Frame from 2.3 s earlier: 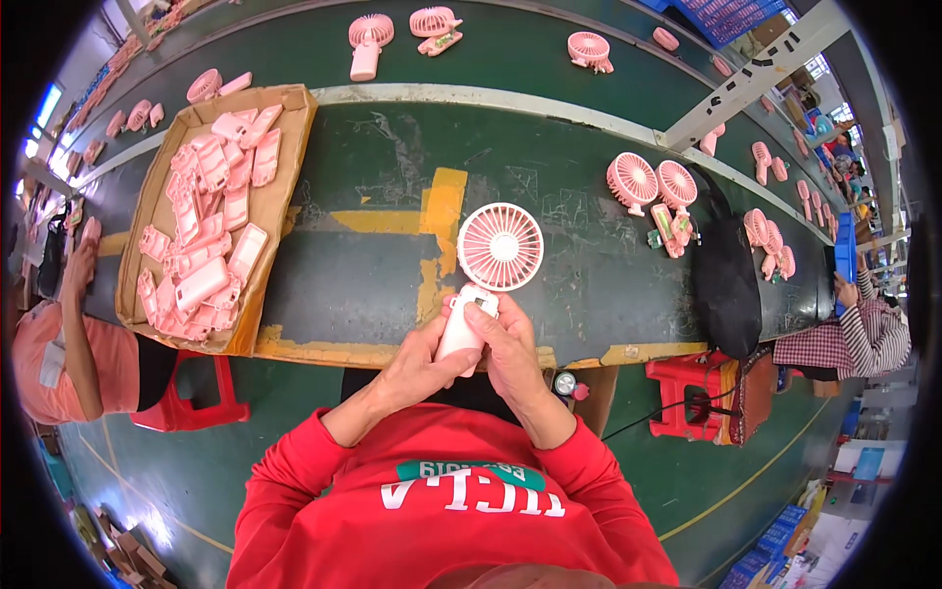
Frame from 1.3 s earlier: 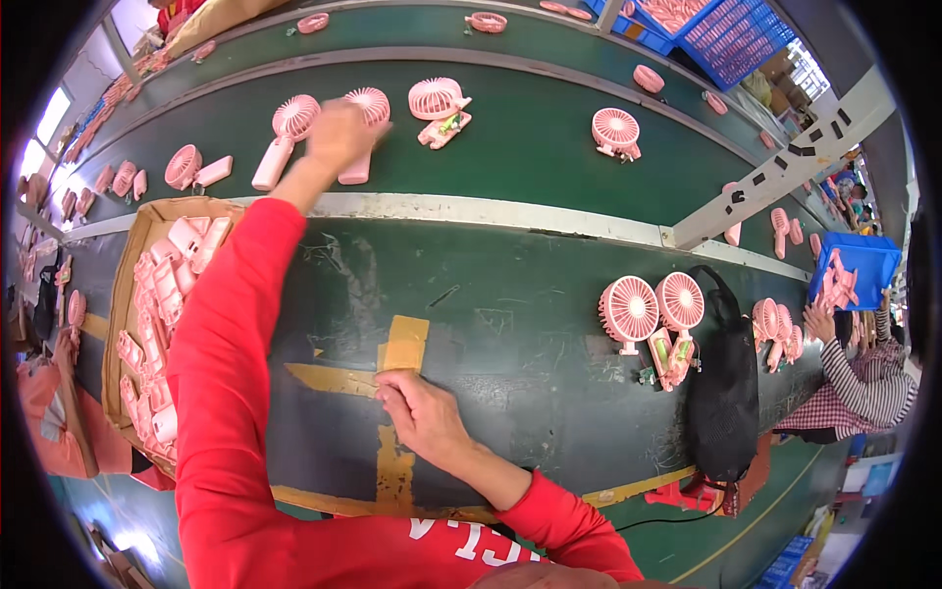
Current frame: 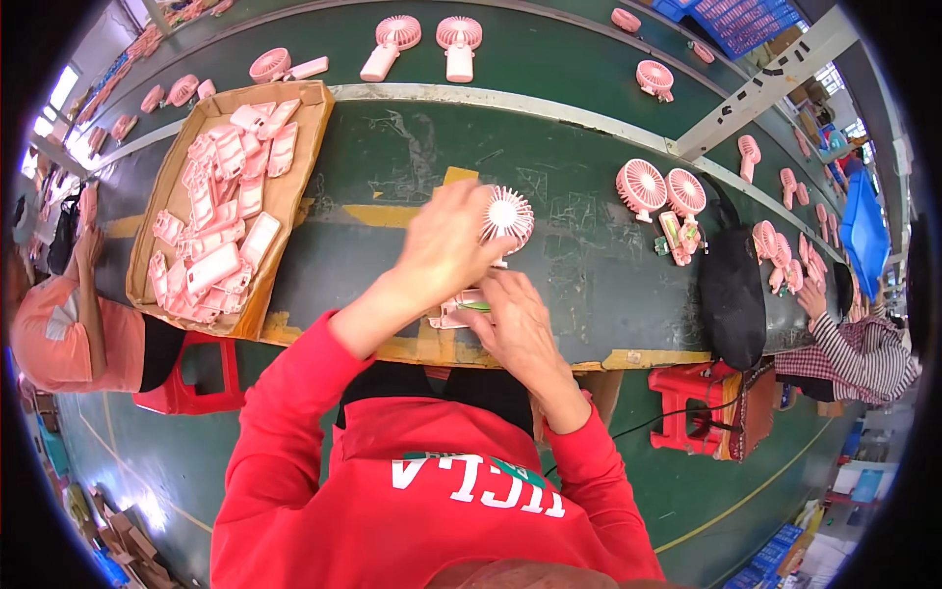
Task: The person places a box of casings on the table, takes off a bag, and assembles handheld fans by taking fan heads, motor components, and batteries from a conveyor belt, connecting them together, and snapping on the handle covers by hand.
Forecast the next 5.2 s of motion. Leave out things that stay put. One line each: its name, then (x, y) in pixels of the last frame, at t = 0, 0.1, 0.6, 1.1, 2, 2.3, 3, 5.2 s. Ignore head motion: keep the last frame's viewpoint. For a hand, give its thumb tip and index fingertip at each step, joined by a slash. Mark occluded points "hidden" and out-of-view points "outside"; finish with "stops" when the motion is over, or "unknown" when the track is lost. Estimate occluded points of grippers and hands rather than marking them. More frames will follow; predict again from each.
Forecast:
round pink fan head: (502, 218) (512, 221) (447, 229) (466, 268) (475, 255) (463, 259) stops
pink fan handle with battery and circuit board: (461, 308) (459, 312) (497, 327) (487, 347) (490, 336) (485, 339) stops
left hand: (501, 244)/(486, 198) (519, 246)/(508, 186) (413, 197)/(452, 197) (439, 250)/(466, 250) (444, 295)/(429, 256) (465, 320)/(466, 296) (454, 317)/(451, 315) (456, 331)/(459, 313)
right hand: (468, 311)/(482, 283) (457, 321)/(473, 291) (483, 319)/(478, 315) (468, 328)/(460, 326) (490, 307)/(470, 310) (480, 303)/(467, 311) (499, 299)/(472, 308) (483, 303)/(468, 308)

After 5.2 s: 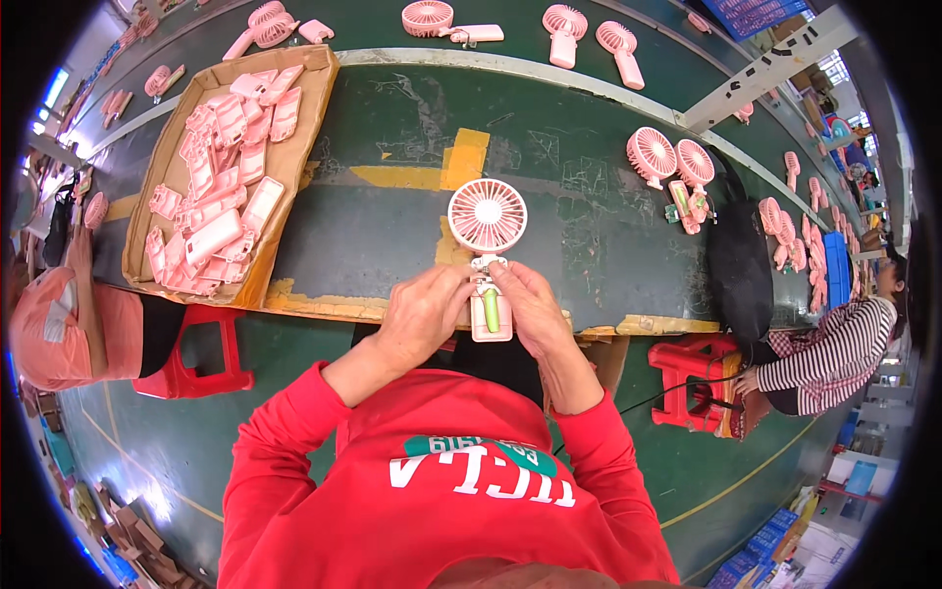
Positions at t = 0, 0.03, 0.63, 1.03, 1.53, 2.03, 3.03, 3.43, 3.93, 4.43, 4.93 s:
round pink fan head: (487, 215) (490, 215) (507, 218) (497, 213) (494, 213) (493, 211) (489, 211) (486, 212) (485, 215) (489, 219) (512, 219)
pink handle cover: (262, 205) (262, 205) (262, 205) (321, 222) (401, 246) (411, 259) (440, 288) (469, 293) (466, 296) (471, 300) (473, 302)
left hand: (468, 291)/(472, 273) (466, 293)/(470, 275) (408, 262)/(415, 240) (280, 183)/(268, 181) (383, 251)/(371, 221) (454, 311)/(463, 287) (444, 321)/(417, 280) (471, 329)/(442, 267) (470, 330)/(442, 270) (475, 339)/(451, 274) (479, 313)/(477, 328)
right hand: (496, 264)/(479, 270) (496, 263)/(480, 269) (509, 265)/(490, 265) (500, 260)/(481, 259) (496, 261)/(476, 262) (493, 263)/(476, 261) (495, 281)/(472, 255) (489, 293)/(467, 258) (481, 304)/(465, 261) (477, 287)/(474, 264) (499, 288)/(483, 262)

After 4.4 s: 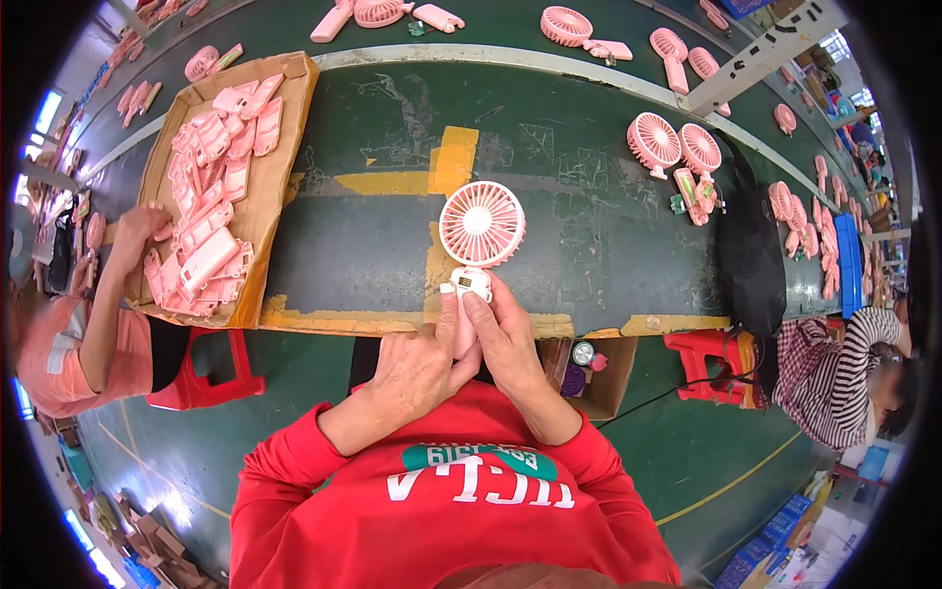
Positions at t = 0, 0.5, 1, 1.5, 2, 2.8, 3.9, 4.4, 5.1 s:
round pink fan head: (481, 224) (503, 224) (539, 247) (529, 237) (488, 218) (498, 223) (503, 199) outside outside
pink fan handle with battery and circuit board: (469, 311) (471, 314) (487, 333) (481, 318) (464, 307) (475, 308) (473, 290) (329, 23) (430, 6)
pink handle cover: (467, 309) (465, 314) (476, 334) (472, 318) (459, 306) (470, 308) (465, 288) (446, 140) (430, 6)
pink fan handle with battery and circuit board: (227, 59) (227, 59) (227, 59) (227, 59) (227, 59) (227, 59) (227, 59) (303, 34) (354, 25)
left hand: (473, 349)/(444, 285) (474, 324)/(475, 337) (497, 362)/(471, 339) (488, 345)/(464, 303) (472, 336)/(448, 280) (475, 344)/(460, 290) (482, 316)/(481, 313) (382, 11)/(373, 5) (355, 37)/(355, 28)
right hand: (471, 297)/(468, 271) (493, 297)/(477, 269) (494, 325)/(491, 283) (493, 295)/(488, 272) (486, 295)/(474, 265) (476, 303)/(472, 274) (483, 262)/(474, 246) (454, 203)/(445, 200) (458, 212)/(449, 209)

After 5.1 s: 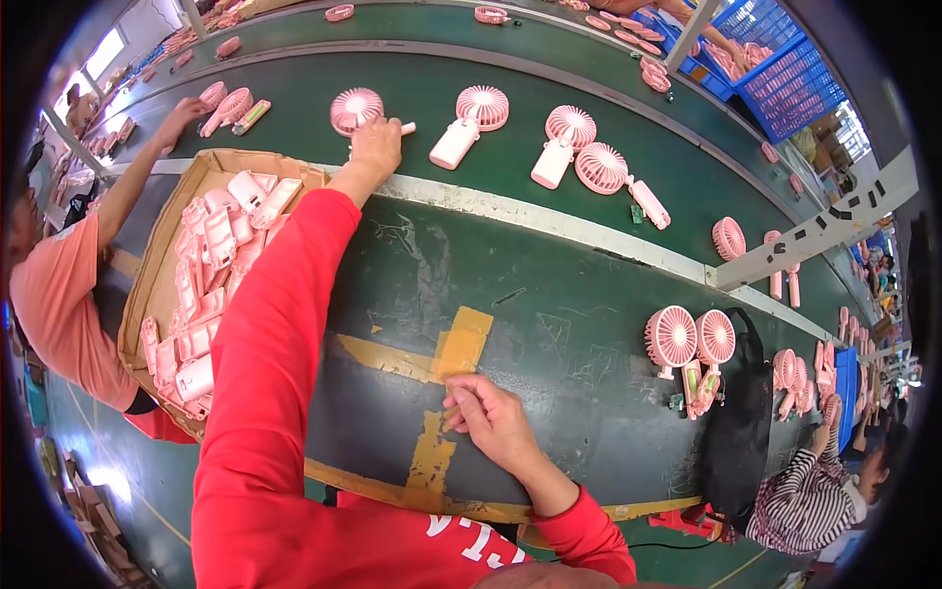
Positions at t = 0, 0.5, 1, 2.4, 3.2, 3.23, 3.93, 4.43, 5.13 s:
round pink fan head: (356, 112) (419, 294) (470, 377) (461, 460) (443, 448) (443, 448) (459, 428) stops
pink fan handle with battery and circuit board: (391, 133) (486, 367) (490, 488) (450, 523) (450, 519) (450, 519) (464, 506) stops
left hand: (391, 143)/(394, 129) (458, 346)/(486, 328) (487, 389)/(475, 333) (436, 445)/(451, 414) (418, 445)/(431, 408) (418, 445)/(431, 409) (448, 474)/(449, 461) (445, 469)/(444, 461) (444, 469)/(441, 465)
right hand: (459, 395)/(451, 386) (527, 396)/(525, 375) (489, 461)/(512, 435) (440, 496)/(437, 478) (446, 492)/(442, 479) (448, 491)/(442, 478) (476, 456)/(458, 455) (486, 460)/(460, 456) (485, 458)/(460, 452)

